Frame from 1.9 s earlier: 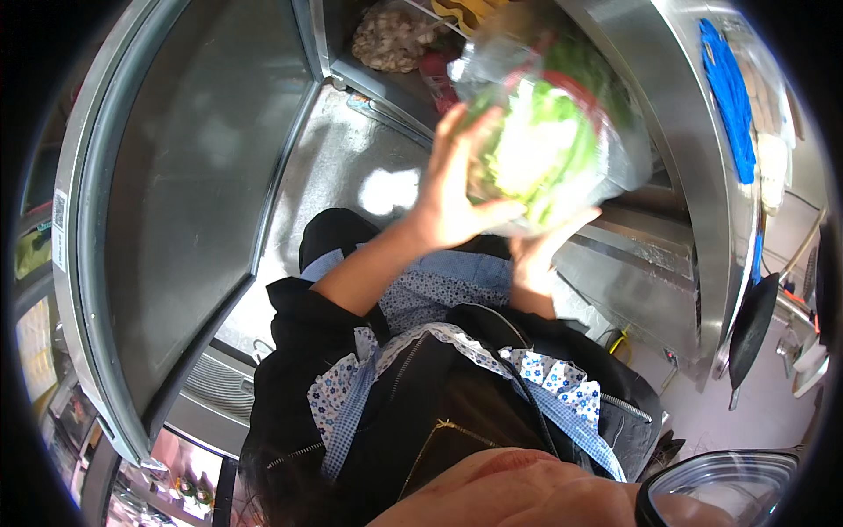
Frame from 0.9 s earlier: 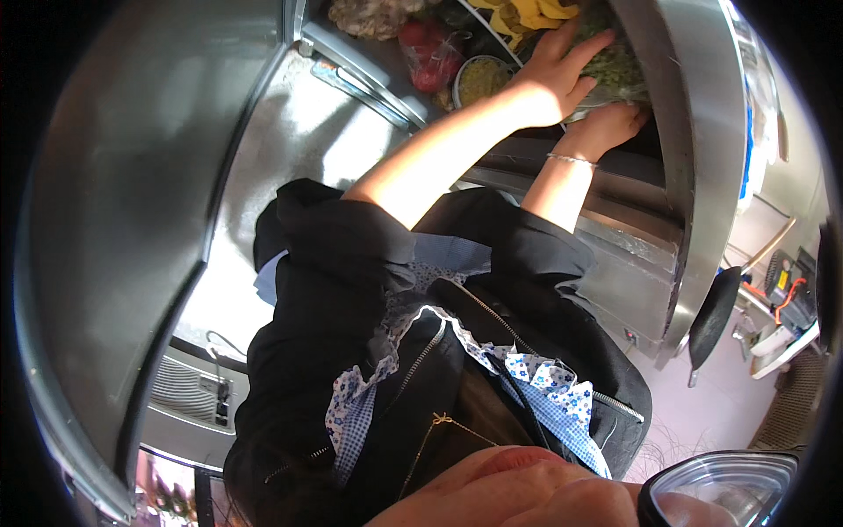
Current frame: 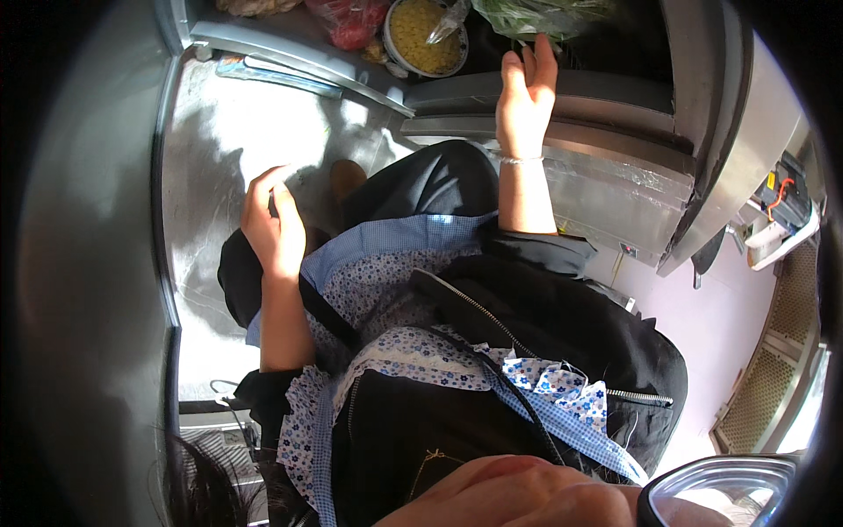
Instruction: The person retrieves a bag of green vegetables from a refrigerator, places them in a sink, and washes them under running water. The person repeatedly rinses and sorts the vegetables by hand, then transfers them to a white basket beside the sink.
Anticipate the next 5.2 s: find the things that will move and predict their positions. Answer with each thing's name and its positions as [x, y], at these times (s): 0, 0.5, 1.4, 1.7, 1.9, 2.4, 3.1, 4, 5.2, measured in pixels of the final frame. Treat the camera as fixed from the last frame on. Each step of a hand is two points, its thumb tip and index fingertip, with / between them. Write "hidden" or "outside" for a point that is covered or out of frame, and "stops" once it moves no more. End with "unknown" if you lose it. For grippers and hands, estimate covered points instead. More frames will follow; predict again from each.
stainless steel refrigerator door: [90, 263] [90, 263] [90, 263] [90, 263] [90, 263] [90, 263] [90, 263] [90, 263] [219, 190]
stainless steel refrigerator door: [606, 198] [606, 198] [574, 311] [580, 294] [583, 283] [583, 283] [583, 283] [583, 283] [688, 368]
dark blue cloth: hidden hidden [491, 121] [491, 121] [491, 121] [491, 121] [491, 121] [491, 121] [624, 421]
left hand: [279, 185]/[283, 171] [357, 102]/[366, 81] [634, 119]/[644, 86] [628, 105]/[626, 66] [632, 107]/[620, 56] [634, 107]/[626, 54] [620, 81]/[594, 54] [583, 102]/[574, 34] outside
right hand: [509, 61]/[540, 38] [549, 176]/[564, 170] [544, 387]/[540, 382] unknown

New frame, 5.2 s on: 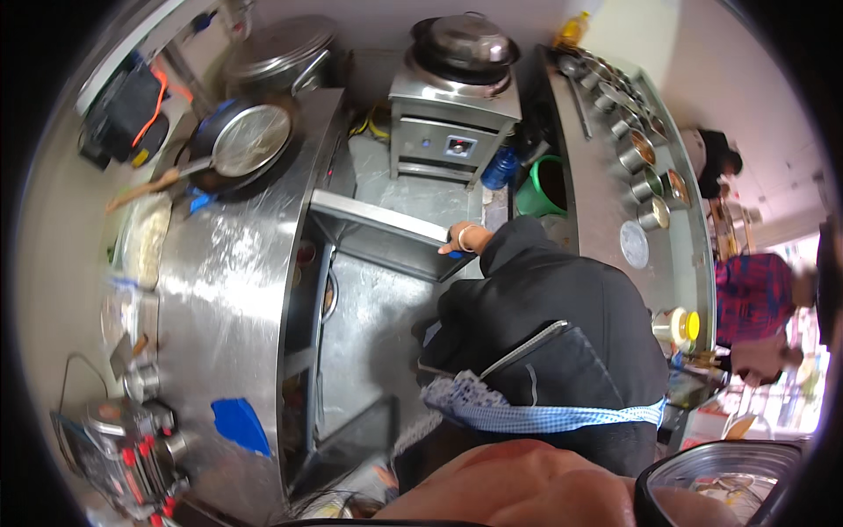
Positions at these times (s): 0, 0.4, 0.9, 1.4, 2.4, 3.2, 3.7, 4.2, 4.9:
stainless steel refrigerator door: [349, 445] [304, 462] [304, 462] [304, 462] hidden hidden hidden hidden hidden
stainless steel refrigerator door: [389, 237] [341, 346] [312, 482] hidden hidden hidden hidden hidden hidden
dark blue cloth: [456, 254] [413, 365] [255, 473] hidden hidden hidden hidden hidden hidden
left hand: [371, 468]/[371, 463] [361, 499]/[355, 494] outside outside outside outside outside outside outside
right hand: [440, 252]/[458, 240] [392, 393]/[390, 382] [234, 512]/[233, 501] unknown

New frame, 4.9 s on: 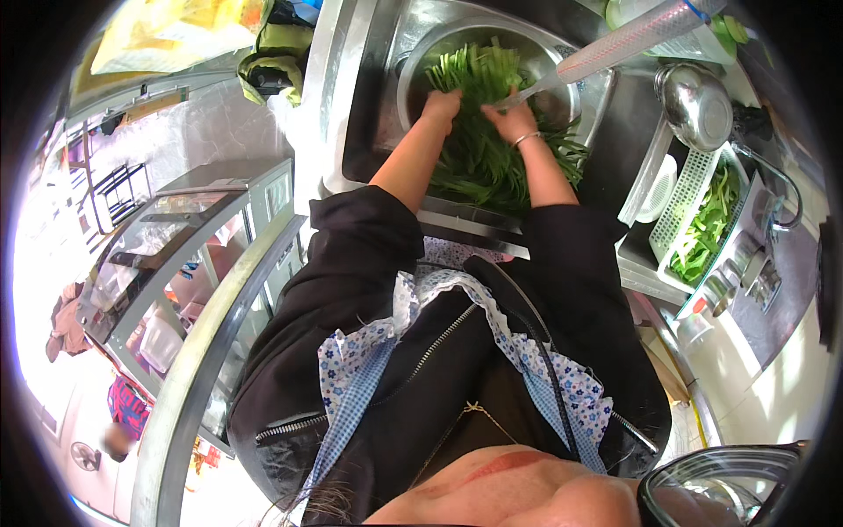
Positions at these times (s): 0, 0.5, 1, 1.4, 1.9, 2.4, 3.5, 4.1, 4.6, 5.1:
bunch of long green chives: [479, 132] [492, 128] [445, 143] [480, 218] [493, 207] [489, 211] [538, 157] [502, 157] [497, 155] [532, 151]
left hand: [462, 90]/[444, 94] [466, 98]/[448, 77] [463, 89]/[455, 79] [504, 127]/[495, 123] [542, 135]/[532, 129] [535, 158]/[528, 136] [498, 125]/[496, 111] [507, 101]/[505, 77] [507, 104]/[503, 100] [514, 93]/[520, 104]
right hand: [485, 107]/[511, 88] [514, 83]/[523, 77] [464, 103]/[463, 89] [500, 152]/[497, 115] [526, 143]/[526, 125] [520, 125]/[503, 114] [767, 154]/[757, 125] [563, 79]/[550, 55] [523, 83]/[515, 81] [567, 46]/[560, 38]

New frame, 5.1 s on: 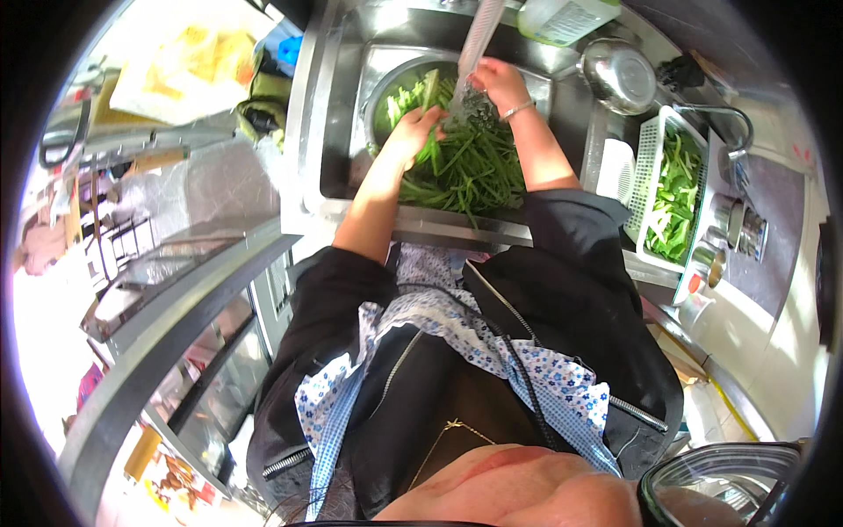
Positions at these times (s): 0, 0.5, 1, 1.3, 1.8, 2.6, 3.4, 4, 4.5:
bunch of long green chives: [461, 152] [453, 148] [435, 148] [433, 148] [406, 186] [446, 151] [439, 163] [421, 167] [403, 166]
left hand: [437, 109]/[446, 117] [425, 99]/[440, 101] [405, 98]/[407, 87] [413, 93]/[426, 87] [414, 143]/[416, 144] [408, 115]/[414, 107] [424, 123]/[427, 122] [419, 118]/[429, 119] [359, 155]/[365, 151]
right hand: [472, 62]/[469, 58] [478, 12]/[483, 11] [483, 32]/[468, 17] [415, 44]/[410, 25] [410, 114]/[400, 108] [480, 92]/[478, 98] [453, 89]/[448, 83] [423, 91]/[414, 89] [573, 27]/[553, 12]

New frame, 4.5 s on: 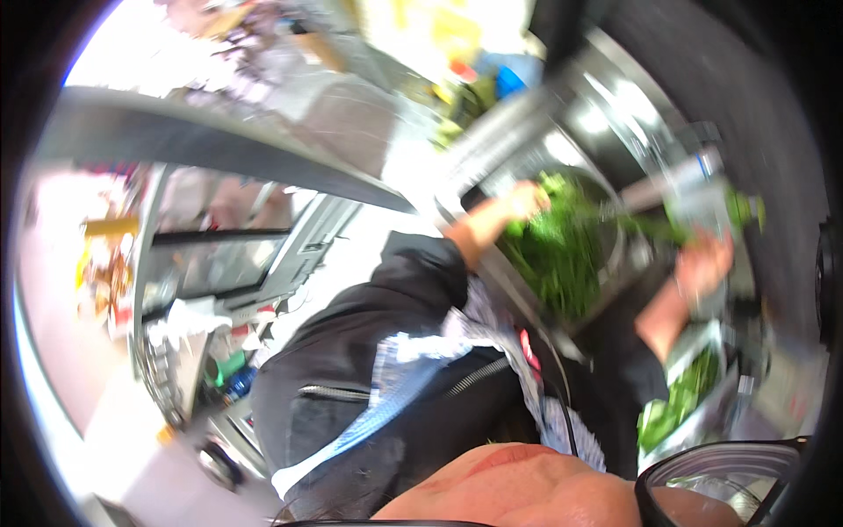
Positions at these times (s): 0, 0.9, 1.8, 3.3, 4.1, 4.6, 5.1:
bunch of long green chives: [560, 240] [555, 280] [550, 282] [569, 305] [595, 267] [585, 267] [585, 268]
left hand: [534, 207]/[539, 209] [598, 249]/[595, 262] [590, 253]/[586, 254] [579, 282]/[577, 276] [622, 230]/[623, 224] [569, 221]/[570, 219] [618, 239]/[618, 237]
right hand: [721, 245]/[718, 228] [615, 247]/[609, 243] [601, 245]/[589, 242] [662, 292]/[658, 272] [660, 230]/[650, 217] [708, 261]/[702, 248] [625, 223]/[619, 227]

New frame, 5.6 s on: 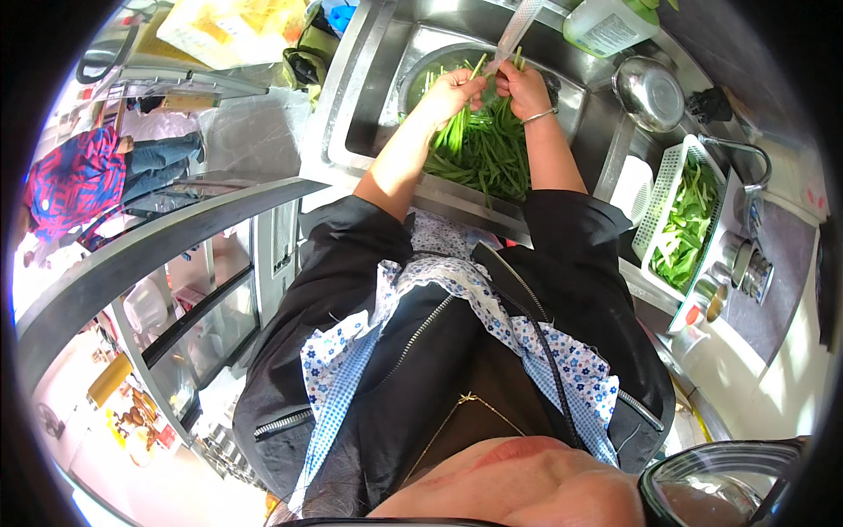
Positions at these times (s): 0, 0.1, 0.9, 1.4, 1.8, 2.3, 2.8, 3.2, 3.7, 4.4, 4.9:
bunch of long green chives: [479, 134] [475, 135] [477, 134] [467, 135] [462, 135] [469, 128] [445, 123] [454, 163] [466, 173] [476, 133] [481, 134]
left hand: [484, 82]/[483, 89] [478, 83]/[476, 89] [462, 82]/[462, 87] [467, 84]/[465, 89] [468, 81]/[467, 87] [467, 73]/[477, 81] [443, 94]/[443, 81] [408, 115]/[400, 112] [479, 138]/[472, 128] [481, 85]/[487, 83] [471, 71]/[477, 79]
right hand: [498, 59]/[494, 66] [508, 56]/[502, 62] [508, 54]/[504, 61] [483, 63]/[480, 69] [483, 58]/[481, 64] [492, 57]/[475, 61] [483, 42]/[483, 33] [626, 81]/[600, 75] [548, 87]/[536, 84] [479, 71]/[481, 80] [487, 70]/[490, 77]

